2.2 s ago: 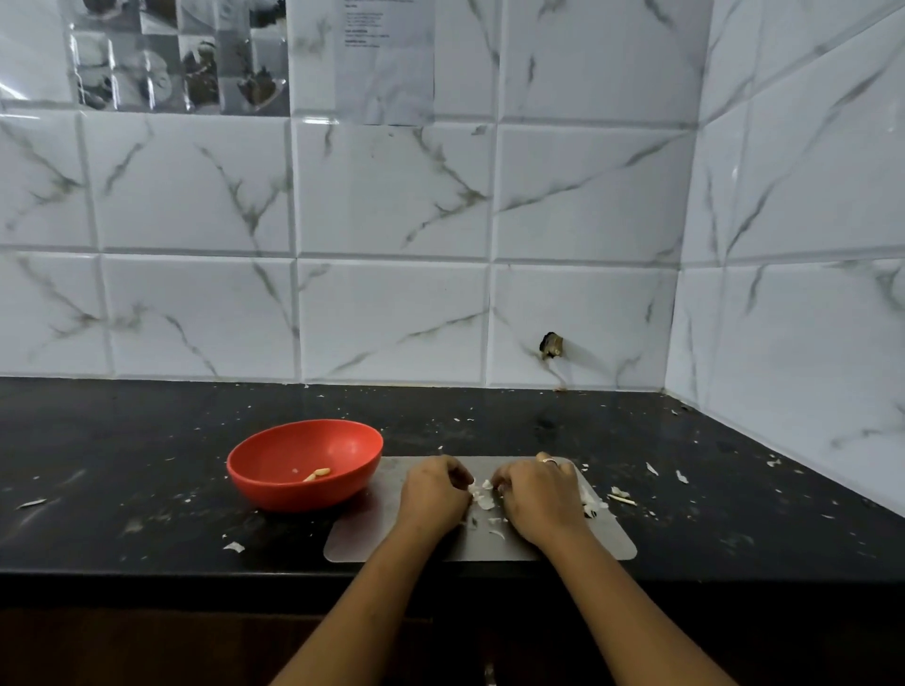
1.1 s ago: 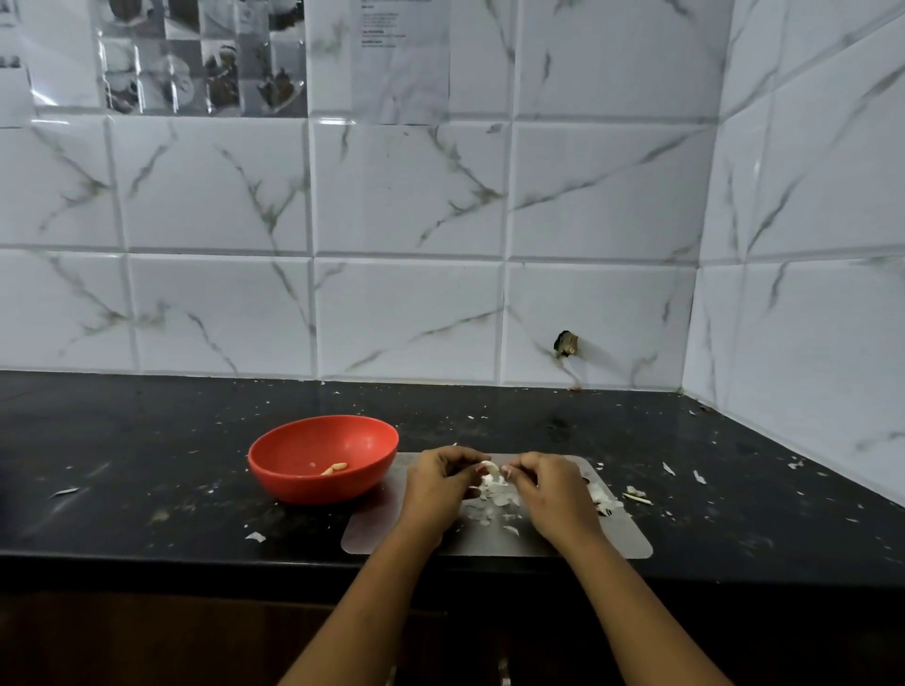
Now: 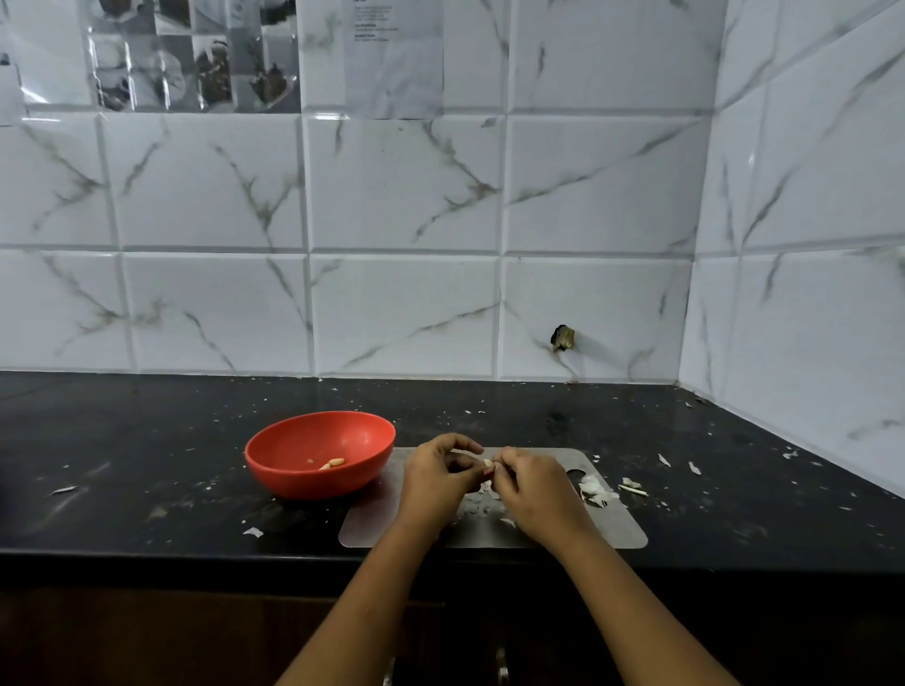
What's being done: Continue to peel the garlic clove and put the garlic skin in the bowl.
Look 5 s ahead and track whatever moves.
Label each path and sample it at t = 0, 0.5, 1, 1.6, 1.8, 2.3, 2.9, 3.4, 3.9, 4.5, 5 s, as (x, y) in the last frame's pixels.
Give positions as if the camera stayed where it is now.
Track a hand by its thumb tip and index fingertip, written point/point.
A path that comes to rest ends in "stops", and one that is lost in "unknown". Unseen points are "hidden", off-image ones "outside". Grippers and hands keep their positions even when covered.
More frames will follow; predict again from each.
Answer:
garlic clove: (489, 463) (489, 460) (483, 460) (485, 464) (486, 462) (492, 458) (477, 452) (438, 426) (327, 456) (330, 459) (332, 461)
left hand: (489, 471)/(482, 455) (488, 470)/(488, 455) (480, 467)/(484, 454) (483, 470)/(484, 460) (479, 468)/(482, 451) (488, 466)/(494, 457) (471, 459)/(472, 454) (425, 434)/(430, 429) (312, 454)/(320, 449) (350, 424)/(358, 423) (470, 482)/(480, 466)
right hand: (497, 463)/(494, 474) (501, 456)/(500, 469) (507, 461)/(489, 459) (495, 463)/(494, 470) (493, 462)/(497, 475) (496, 456)/(496, 464) (517, 458)/(502, 454) (459, 467)/(446, 464) (417, 475)/(407, 478) (429, 459)/(410, 457) (543, 477)/(527, 467)

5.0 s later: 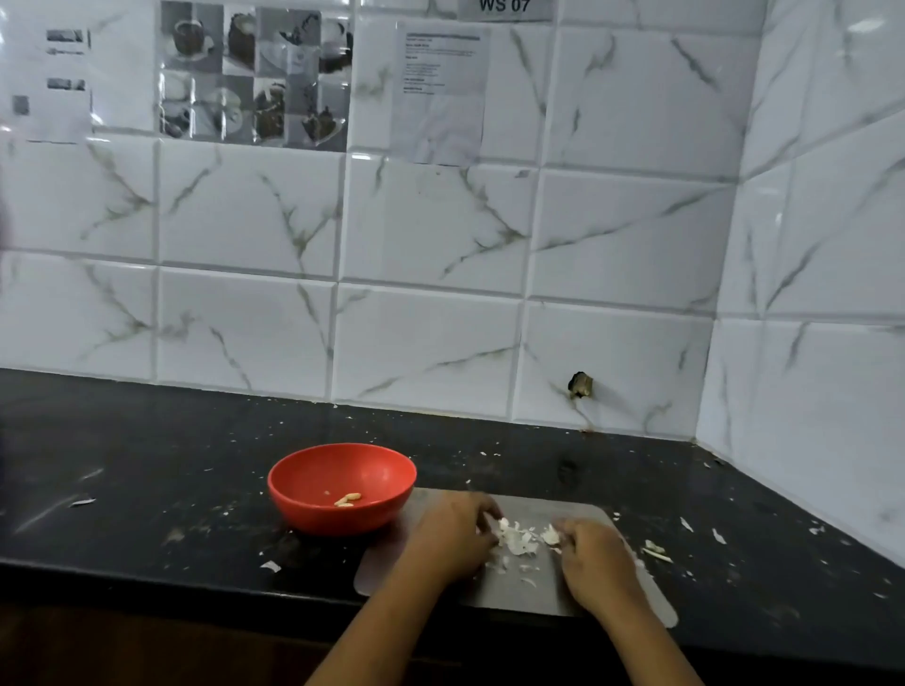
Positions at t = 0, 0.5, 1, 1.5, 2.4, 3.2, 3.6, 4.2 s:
garlic clove: hidden hidden (557, 524) (500, 514) (516, 516) (507, 523) (491, 522) (491, 522)
left hand: (493, 530)/(502, 514) (500, 525)/(527, 525) (496, 520)/(508, 505) (500, 521)/(502, 512) (484, 514)/(490, 517) (506, 522)/(507, 528) (481, 511)/(488, 526) (483, 513)/(482, 527)
right hand: (566, 530)/(549, 518) (571, 534)/(553, 525) (571, 526)/(555, 519) (498, 521)/(493, 505) (510, 520)/(506, 515) (509, 527)/(500, 522) (493, 517)/(489, 518) (498, 524)/(497, 535)

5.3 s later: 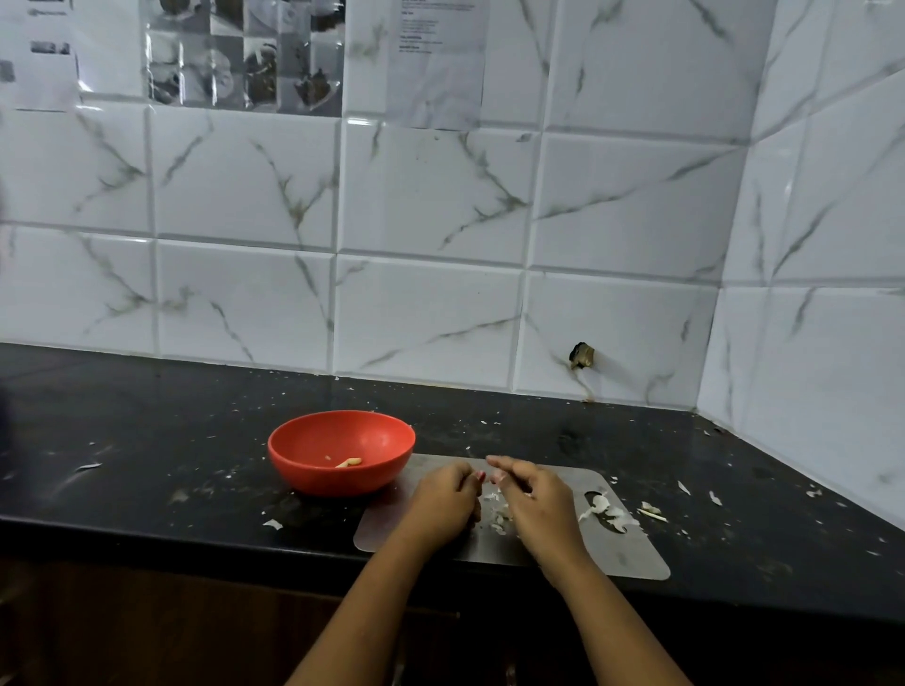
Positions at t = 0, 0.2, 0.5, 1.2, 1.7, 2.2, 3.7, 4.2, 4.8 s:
left hand: (478, 471)/(477, 496) (484, 475)/(487, 492) (481, 479)/(492, 485) (475, 480)/(490, 490) (483, 486)/(488, 493) (492, 479)/(480, 489) (485, 478)/(485, 475) stops
right hand: (497, 471)/(485, 458) (493, 480)/(481, 474) (494, 478)/(487, 473) (487, 483)/(480, 475) (487, 486)/(481, 480) (494, 474)/(489, 470) (489, 489)/(486, 481) stops

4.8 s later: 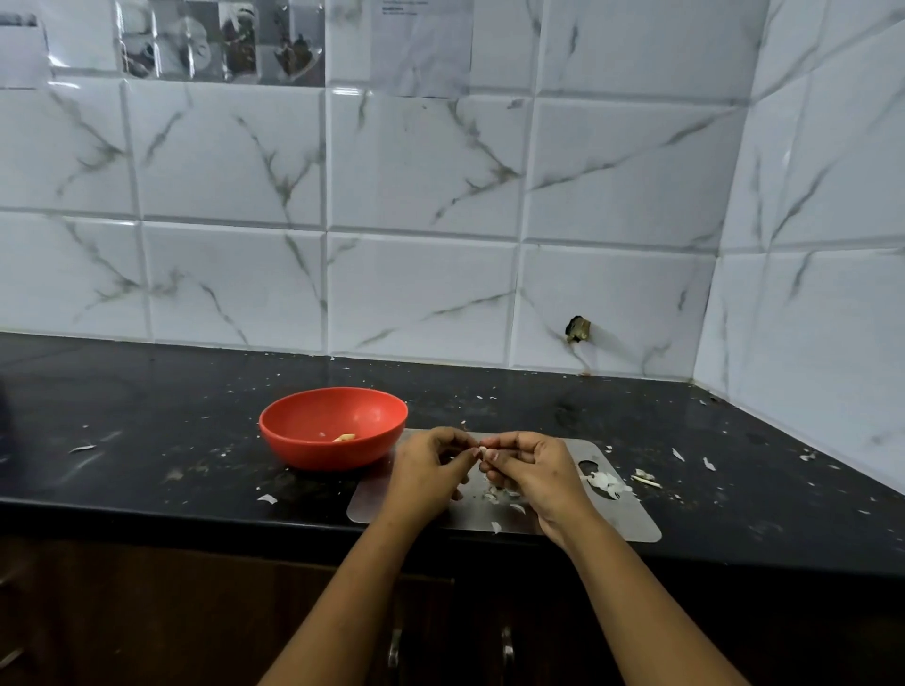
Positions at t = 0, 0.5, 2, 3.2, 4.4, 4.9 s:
left hand: (472, 451)/(478, 445) (471, 456)/(478, 458) (470, 463)/(478, 466) (470, 442)/(476, 447) stops
right hand: (485, 456)/(480, 446) (480, 457)/(476, 453) (488, 467)/(494, 453) (494, 449)/(479, 447) (473, 449)/(487, 450) (466, 456)/(476, 459)

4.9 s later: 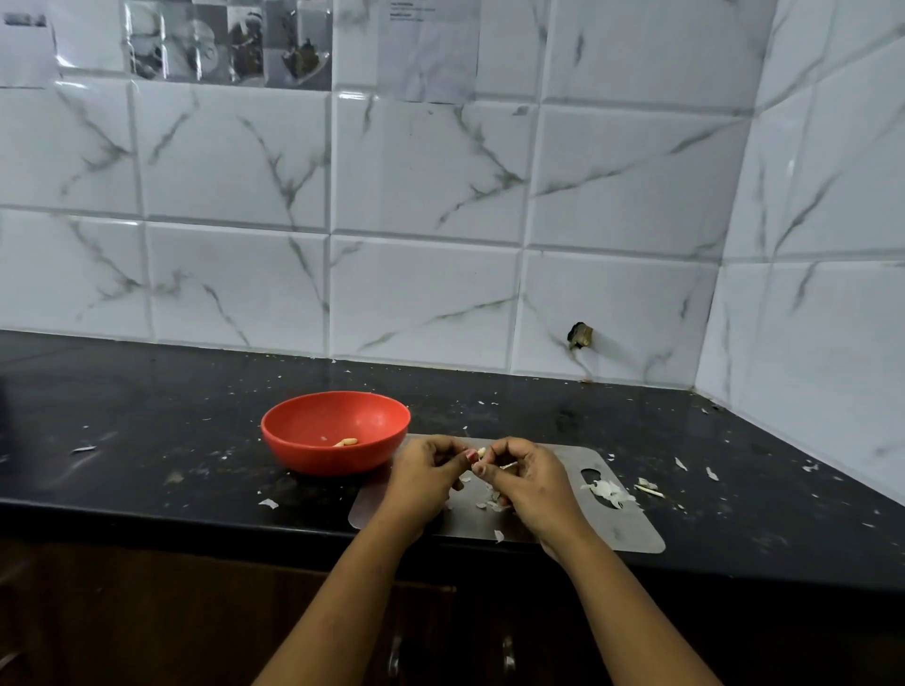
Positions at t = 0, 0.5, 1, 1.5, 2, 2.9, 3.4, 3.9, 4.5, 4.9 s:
left hand: (473, 452)/(481, 455) (472, 446)/(478, 450) (479, 459)/(482, 461) (475, 466)/(485, 463) (480, 463)/(485, 470) (485, 461)/(501, 467) (477, 458)/(483, 459) (464, 453)/(470, 450) (475, 462)/(484, 458) (464, 458)/(475, 451)
right hand: (469, 463)/(479, 466) (505, 463)/(487, 471) (486, 460)/(480, 444) (489, 462)/(481, 451) (492, 463)/(490, 450) (487, 461)/(503, 447) (487, 456)/(506, 442) (502, 451)/(483, 457) (490, 459)/(480, 465) (489, 455)/(481, 466)

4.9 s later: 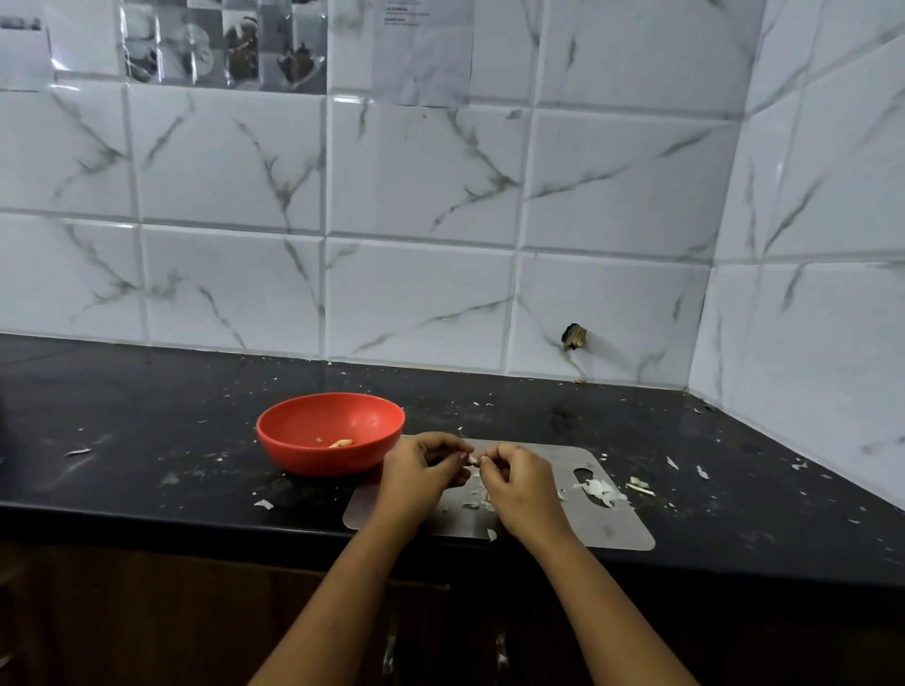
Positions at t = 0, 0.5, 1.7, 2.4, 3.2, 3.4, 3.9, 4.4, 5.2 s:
garlic clove: (471, 457) (476, 452) (453, 443) (449, 443) (368, 395) hidden hidden hidden hidden
left hand: (458, 458)/(468, 451) (463, 454)/(474, 446) (450, 446)/(456, 444) (443, 443)/(449, 443) (369, 400)/(364, 398) (345, 430)/(346, 432) (332, 423)/(346, 424) (402, 394)/(415, 390) (465, 466)/(469, 452)
right hand: (482, 455)/(474, 466) (483, 450)/(474, 456) (472, 459)/(485, 473) (472, 518)/(463, 505) (446, 455)/(434, 455) (450, 455)/(437, 454) (453, 456)/(436, 455) (515, 456)/(498, 448) (482, 464)/(473, 454)

